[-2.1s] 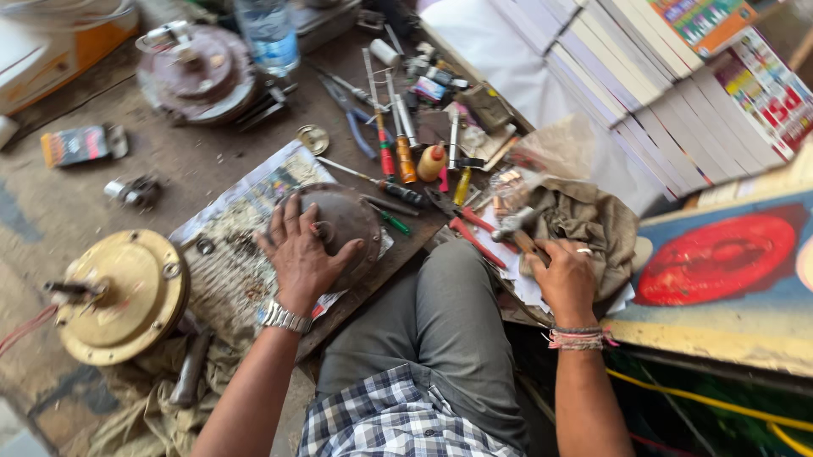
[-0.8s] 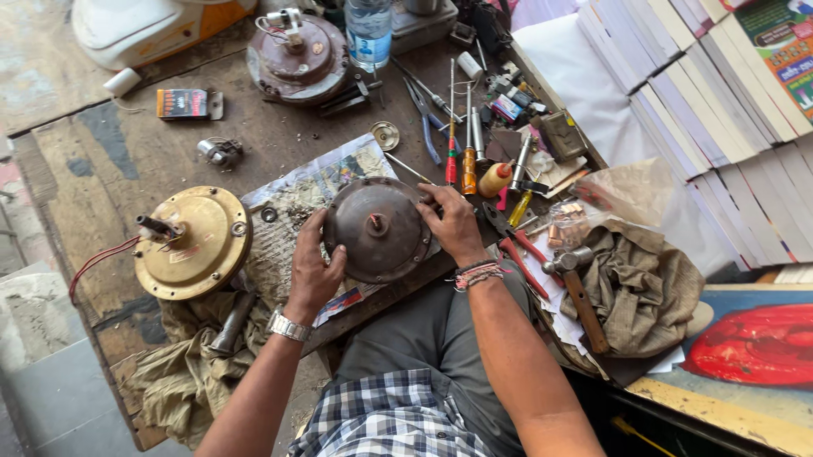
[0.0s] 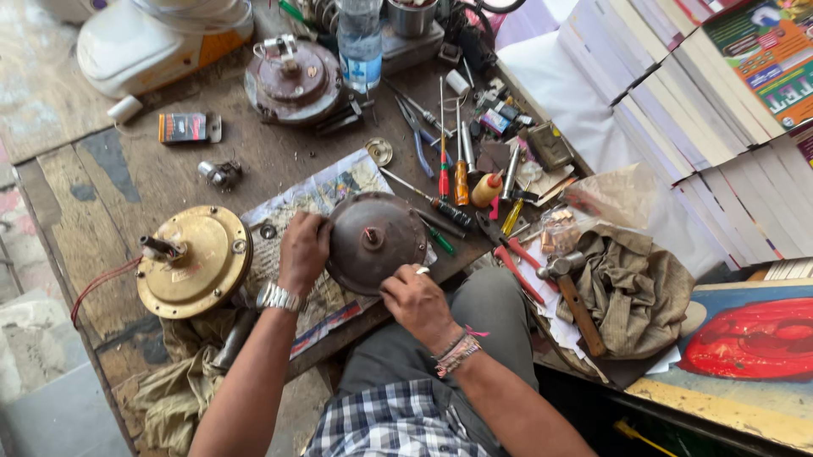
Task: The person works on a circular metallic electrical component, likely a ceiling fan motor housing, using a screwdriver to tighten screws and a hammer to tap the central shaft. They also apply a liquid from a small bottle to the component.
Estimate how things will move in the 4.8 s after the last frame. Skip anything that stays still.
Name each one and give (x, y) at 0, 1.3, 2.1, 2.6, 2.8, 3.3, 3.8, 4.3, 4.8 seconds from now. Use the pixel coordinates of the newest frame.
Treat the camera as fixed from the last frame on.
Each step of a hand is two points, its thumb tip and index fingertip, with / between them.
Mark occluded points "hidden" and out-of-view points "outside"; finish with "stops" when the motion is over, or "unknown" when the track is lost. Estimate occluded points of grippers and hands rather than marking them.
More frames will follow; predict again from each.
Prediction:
small oil bottle with red nozzle: (486, 189) (486, 189) (486, 189) (486, 189) (486, 189) (486, 189) (486, 189) (485, 178) (432, 225)
left hand: (330, 222)/(327, 223) (336, 262)/(332, 255) (340, 263)/(326, 260) (336, 261)/(327, 259) (340, 265)/(325, 260) (392, 261)/(381, 223) (356, 257)/(337, 261) (365, 282)/(351, 218) (354, 282)/(343, 211)
right hand: (383, 289)/(386, 284) (413, 255)/(424, 249) (414, 255)/(423, 246) (418, 254)/(422, 247) (417, 253)/(420, 247) (425, 243)/(428, 235) (479, 217)/(497, 203) (474, 192)/(496, 182) (429, 235)/(448, 209)

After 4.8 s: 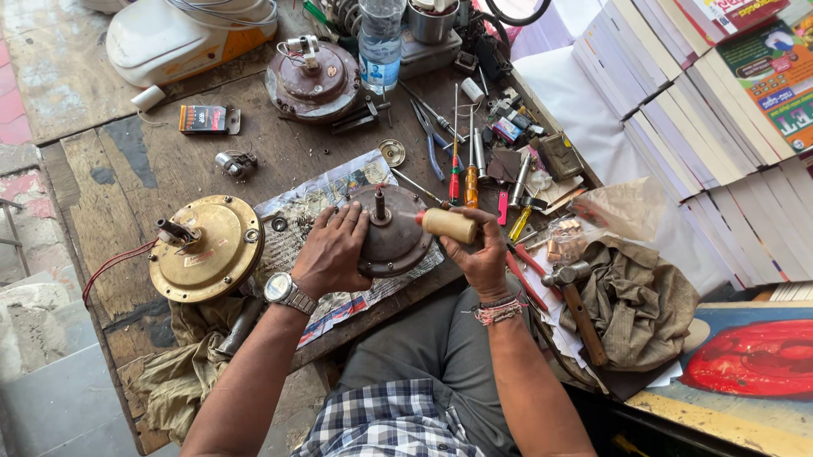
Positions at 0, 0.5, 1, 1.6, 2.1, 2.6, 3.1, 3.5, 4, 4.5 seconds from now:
small oil bottle with red nozzle: (447, 225) (429, 228) (433, 227) (428, 229) (460, 214) (554, 195) (503, 181) (493, 180) stops
black-handled screwdriver: (437, 201) (437, 201) (437, 201) (437, 201) (437, 201) (437, 201) (437, 201) (437, 201) (463, 154) (438, 155)
left hand: (366, 280)/(358, 209) (366, 279)/(359, 209) (369, 280)/(359, 208) (366, 281)/(360, 209) (366, 281)/(361, 209) (369, 278)/(367, 208) (373, 288)/(364, 216) (397, 266)/(364, 219) stops
right hand: (442, 236)/(462, 211) (424, 241)/(445, 216) (429, 240)/(449, 217) (425, 242)/(446, 217) (461, 226)/(481, 210) (523, 205)/(556, 197) (490, 208)/(506, 191) (463, 226)/(469, 206) (473, 173)/(487, 143) (435, 183)/(473, 146)

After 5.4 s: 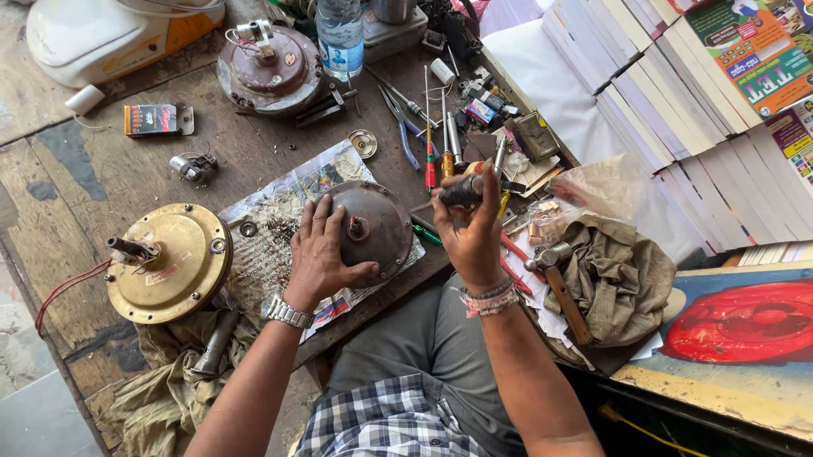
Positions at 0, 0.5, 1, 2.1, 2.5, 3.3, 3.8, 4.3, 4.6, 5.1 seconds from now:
black-handled screwdriver: (446, 197) (442, 216) (432, 210) (430, 222) (429, 211) (432, 206) (426, 221) (431, 218) (424, 208) (421, 208)
right hand: (435, 205)/(489, 167) (431, 217)/(477, 174) (408, 211)/(437, 165) (411, 212)/(420, 173) (414, 206)/(430, 158) (415, 206)/(431, 150) (416, 212)/(423, 172) (414, 215)/(420, 166) (412, 209)/(414, 160) (407, 202)/(416, 166)

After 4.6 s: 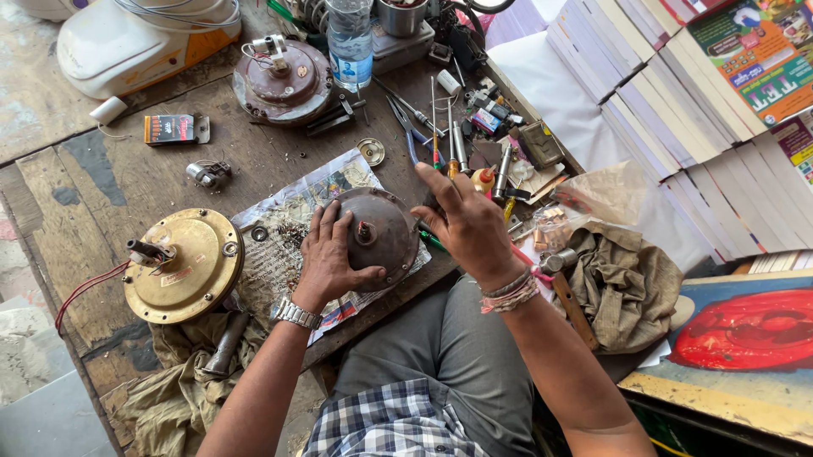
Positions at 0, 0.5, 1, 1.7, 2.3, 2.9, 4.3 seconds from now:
black-handled screwdriver: (431, 203) (428, 205) (432, 205) (456, 217) (432, 197) (430, 199) (418, 201)
left hand: (382, 278)/(348, 213) (382, 277)/(348, 211) (383, 273)/(349, 209) (370, 285)/(324, 232) (374, 273)/(328, 211) (362, 278)/(333, 206) (358, 279)/(335, 206)
right hand: (419, 213)/(422, 165) (414, 207)/(423, 171) (434, 206)/(432, 170) (452, 220)/(498, 183) (430, 205)/(451, 168) (428, 209)/(439, 173) (406, 214)/(419, 164)

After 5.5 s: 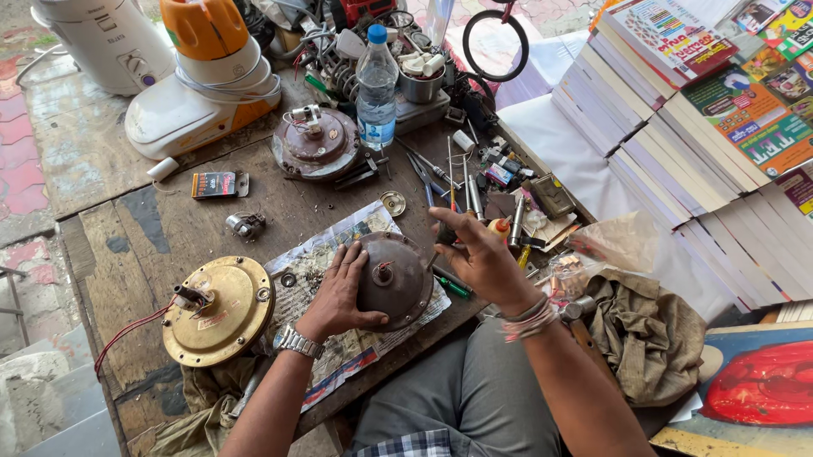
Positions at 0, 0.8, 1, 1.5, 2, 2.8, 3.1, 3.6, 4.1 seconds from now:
black-handled screwdriver: (442, 240) (443, 243) (446, 239) (440, 238) (436, 241) (466, 246) (452, 243) (460, 236) (448, 240)
left hand: (385, 322)/(363, 250) (385, 320)/(363, 247) (385, 321)/(363, 248) (386, 320)/(363, 248) (383, 319)/(362, 248) (389, 322)/(348, 265) (393, 311)/(355, 248) stops
right hand: (433, 252)/(436, 205) (452, 251)/(434, 224) (444, 243)/(439, 207) (447, 246)/(428, 212) (440, 245)/(422, 215) (461, 250)/(494, 213) (444, 246)/(465, 207) (449, 240)/(480, 201) (441, 250)/(461, 206)

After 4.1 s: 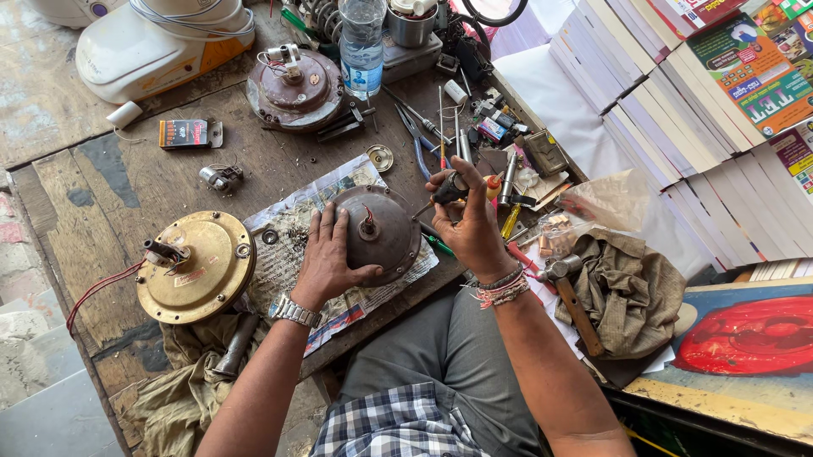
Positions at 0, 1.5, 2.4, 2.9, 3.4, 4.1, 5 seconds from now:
black-handled screwdriver: (440, 197) (421, 191) (448, 191) (443, 199) (442, 197) (433, 206) (426, 197)
right hand: (431, 208)/(453, 160) (406, 196)/(411, 154) (437, 192)/(450, 153) (431, 207)/(456, 159) (433, 203)/(454, 160) (435, 183)/(429, 187) (432, 158)/(418, 164)

